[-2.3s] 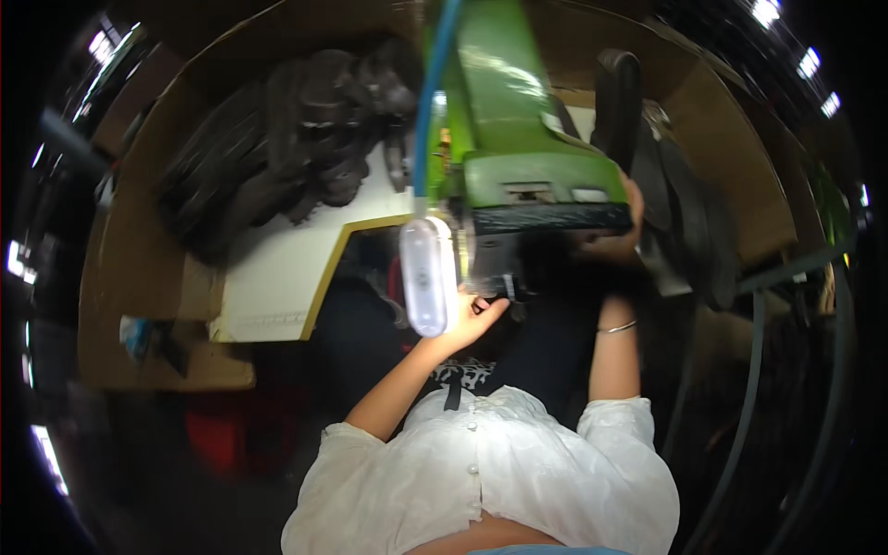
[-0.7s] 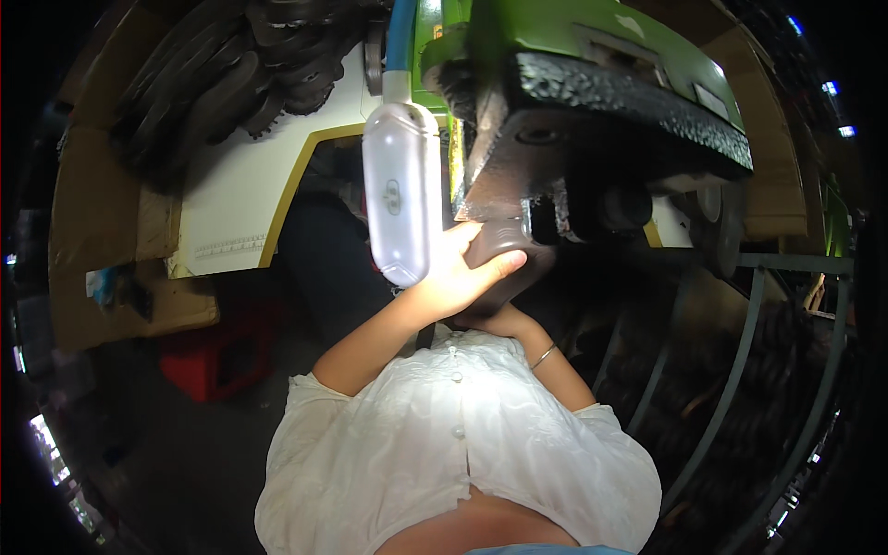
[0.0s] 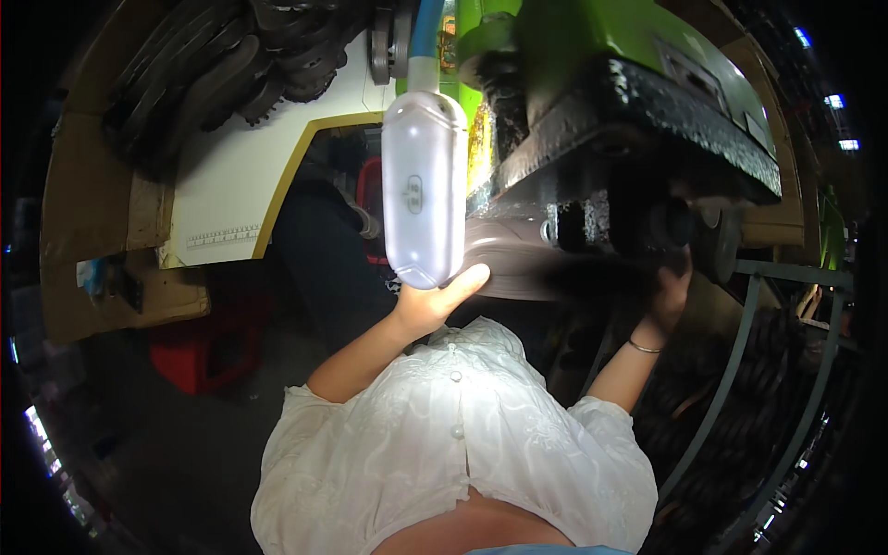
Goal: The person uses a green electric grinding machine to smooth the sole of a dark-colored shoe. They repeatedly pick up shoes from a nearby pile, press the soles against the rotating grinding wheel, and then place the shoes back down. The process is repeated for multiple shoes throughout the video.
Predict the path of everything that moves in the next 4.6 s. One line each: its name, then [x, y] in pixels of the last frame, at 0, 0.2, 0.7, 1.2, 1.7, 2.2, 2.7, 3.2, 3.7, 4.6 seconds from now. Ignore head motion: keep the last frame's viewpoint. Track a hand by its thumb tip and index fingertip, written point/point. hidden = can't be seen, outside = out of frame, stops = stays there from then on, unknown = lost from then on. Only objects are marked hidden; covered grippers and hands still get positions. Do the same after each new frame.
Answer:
dark brown shoe sole: [555, 261] [530, 257] [484, 250] [431, 274] [473, 269] [499, 289] [531, 270] [511, 261] [423, 260] [457, 250]
left hand: [472, 270]/[473, 244] [456, 269]/[452, 253] [377, 263]/[382, 245] [311, 304]/[317, 275] [453, 306]/[450, 285] [472, 251]/[472, 236] [443, 275]/[443, 247] [411, 283]/[403, 253] [317, 284]/[309, 261] [479, 295]/[474, 271]
right hand: [655, 270]/[663, 239] [677, 230]/[683, 203] [622, 246]/[615, 214] [522, 248]/[511, 216] [477, 251]/[476, 202] [534, 329]/[524, 297] [642, 242]/[642, 208] [637, 229]/[629, 173] [525, 259]/[521, 204] [470, 262]/[493, 188]

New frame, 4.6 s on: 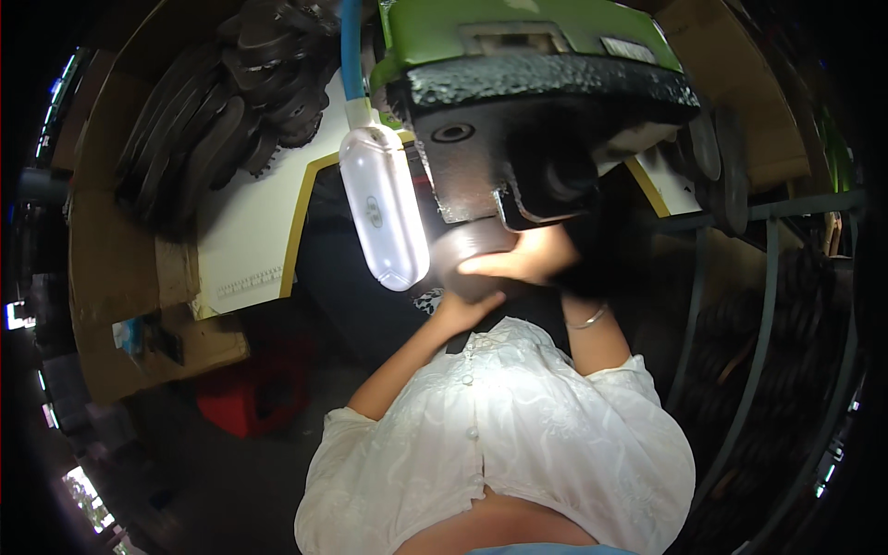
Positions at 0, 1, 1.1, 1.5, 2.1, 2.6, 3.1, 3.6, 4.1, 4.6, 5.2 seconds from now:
dark brown shoe sole: [469, 257] [518, 283] [517, 285] [557, 248] [549, 246] [553, 250] [542, 250] [553, 251] [531, 247] [479, 276] [491, 264]
left hand: [502, 297]/[494, 275] [500, 243]/[484, 218] [476, 256]/[462, 230] [486, 267]/[476, 241] [485, 271]/[478, 251] [497, 274]/[493, 253] [483, 280]/[474, 256] [494, 276]/[489, 253] [464, 275]/[452, 256] [496, 280]/[471, 259] [487, 253]/[477, 229]
right hand: [477, 265]/[483, 192] [537, 337]/[529, 305] [569, 328]/[563, 302] [664, 192]/[659, 161] [661, 158]/[648, 128] [666, 150]/[649, 124] [654, 179]/[642, 150] [666, 159]/[647, 136] [626, 198]/[617, 169] [511, 263]/[507, 234] [545, 234]/[533, 213]

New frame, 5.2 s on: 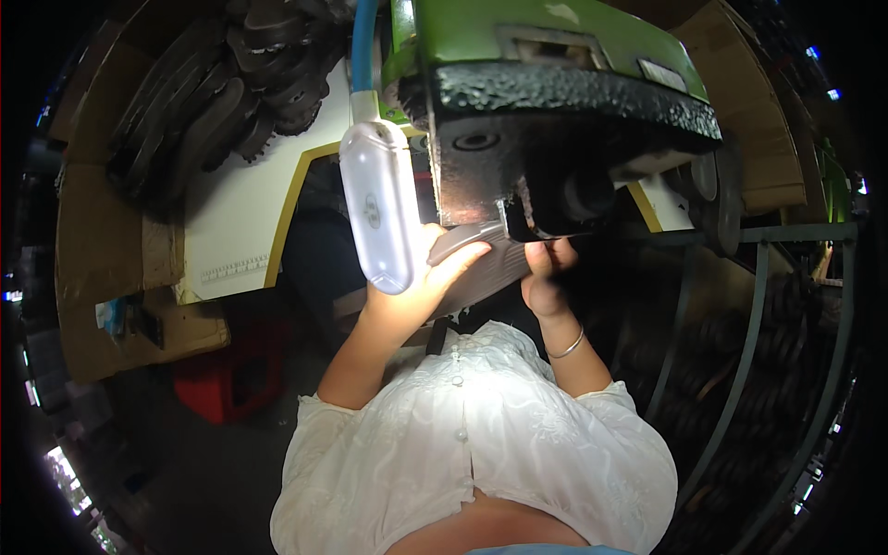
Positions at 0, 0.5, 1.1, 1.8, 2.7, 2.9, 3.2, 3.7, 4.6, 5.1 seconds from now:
dark brown shoe sole: [479, 266] [464, 281] [538, 252] [721, 214] [730, 181] [733, 173] [736, 183] stops
dark brown shoe sole: [212, 125] [212, 125] [212, 125] [212, 125] [212, 125] [194, 143] [240, 205] [481, 275] [519, 275] [504, 262]
left hand: [475, 255]/[466, 230] [433, 262]/[426, 246] [498, 243]/[486, 239] [490, 271]/[485, 250] [297, 162]/[269, 145] [211, 149]/[197, 122] [289, 219]/[260, 200] [450, 290]/[418, 241] [470, 271]/[469, 252] [436, 284]/[434, 259]
right hand: [535, 240]/[524, 217] [475, 248]/[472, 238] [516, 262]/[554, 217] [775, 295]/[769, 290] [742, 233]/[773, 256] [732, 207]/[757, 210] [548, 227]/[563, 200] [487, 312]/[481, 298] [574, 306]/[571, 292] [651, 236]/[646, 204]

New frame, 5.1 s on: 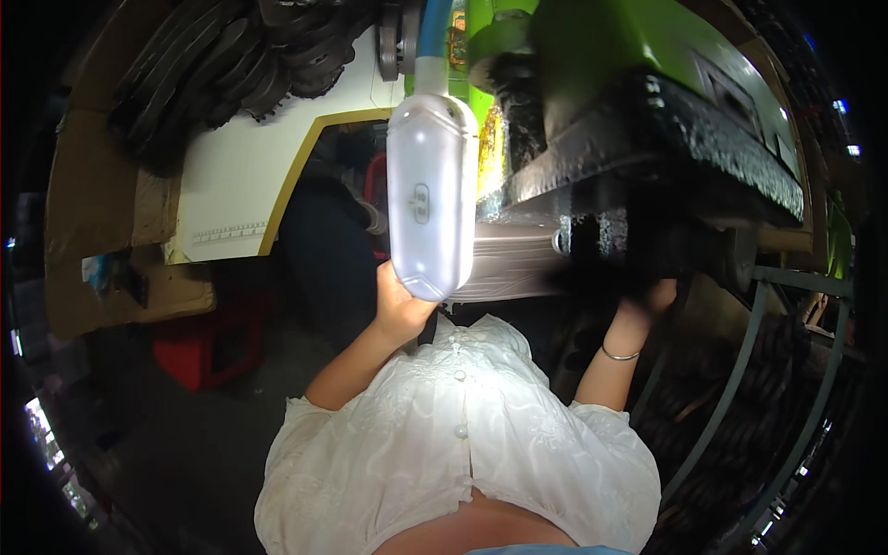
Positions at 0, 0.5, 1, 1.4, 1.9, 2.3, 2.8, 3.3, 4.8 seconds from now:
dark brown shoe sole: [520, 264] [453, 267] [430, 268] [478, 272] [469, 274] [508, 281] [551, 275] [532, 266] [457, 273]
left hand: [446, 276]/[447, 250] [358, 293]/[359, 258] [336, 300]/[337, 269] [477, 283]/[470, 260] [459, 257]/[449, 240] [509, 245]/[498, 226] [482, 259]/[482, 239] [429, 269]/[420, 234] [448, 306]/[450, 283]
right hand: [664, 259]/[662, 226] [612, 249]/[591, 198] [541, 258]/[537, 196] [508, 244]/[528, 162] [512, 249]/[532, 189] [514, 255]/[517, 187] [671, 258]/[667, 226] [679, 233]/[663, 190] [471, 262]/[508, 165]

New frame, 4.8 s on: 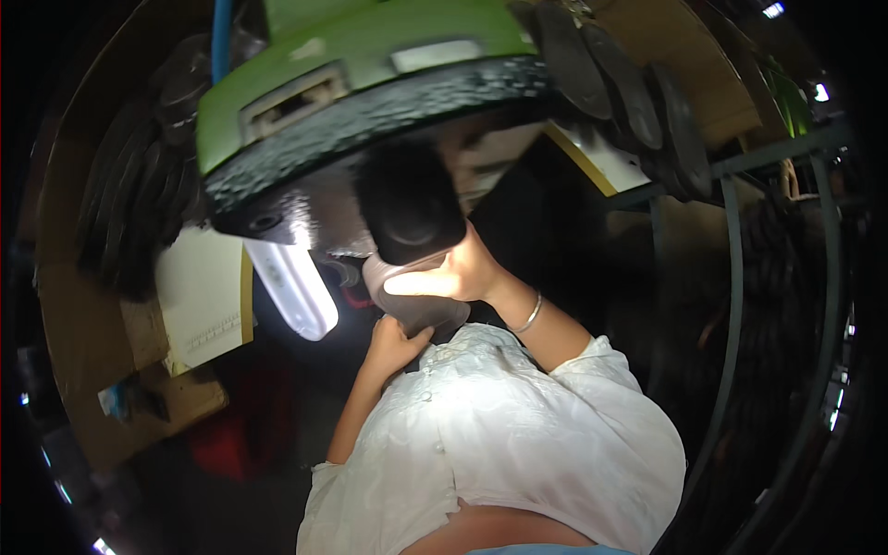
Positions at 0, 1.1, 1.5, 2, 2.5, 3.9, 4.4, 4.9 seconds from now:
dark brown shoe sole: [416, 297] [380, 309] [490, 248] [653, 80] [638, 87] [638, 87] hidden hidden
dark brown shoe sole: hidden hidden hidden hidden hidden [95, 176] [147, 289] [149, 297]
left hand: [425, 329]/[420, 308] [371, 296]/[357, 290] [440, 304]/[431, 288] [453, 305]/[449, 287] [413, 302]/[410, 288] [125, 213]/[92, 173] [196, 331]/[157, 318] [185, 316]/[156, 326]
right hand: [406, 286]/[409, 186] [391, 281]/[385, 239] [556, 187]/[574, 164] [623, 135]/[669, 104] [468, 125]/[438, 102] [471, 209]/[470, 187] [472, 214]/[466, 187] [448, 227]/[436, 206]

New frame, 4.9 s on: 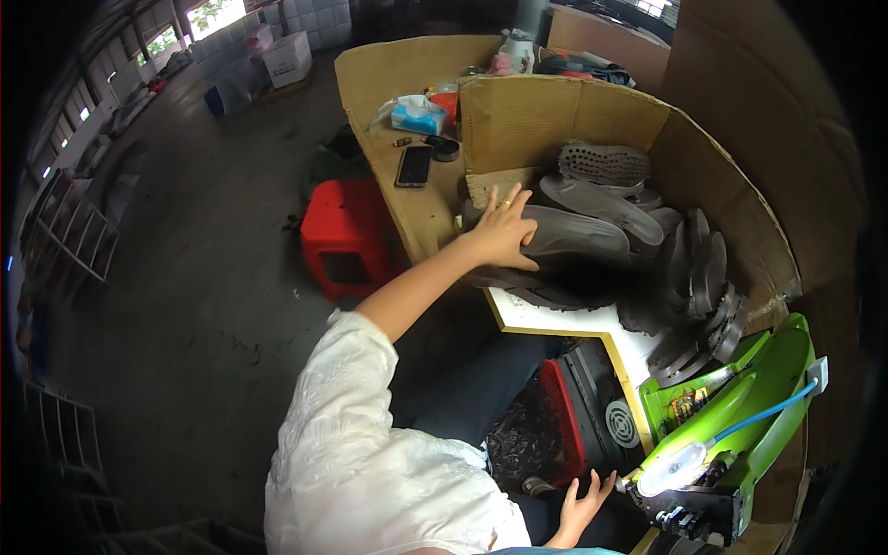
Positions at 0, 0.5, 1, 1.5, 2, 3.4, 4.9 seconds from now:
dark brown shoe sole: [552, 232] [603, 260] [548, 447] [564, 501] [554, 523] [555, 470] [575, 522]
left hand: [532, 267]/[524, 232] [561, 318]/[555, 245] [567, 452]/[572, 396] [592, 512]/[602, 497] [570, 494]/[586, 482] [495, 399]/[510, 389] [565, 484]/[575, 473]
right hand: [579, 484]/[596, 474] [547, 489]/[570, 477] [502, 500]/[511, 491] [493, 488]/[505, 476] outside [603, 510]/[635, 495] outside

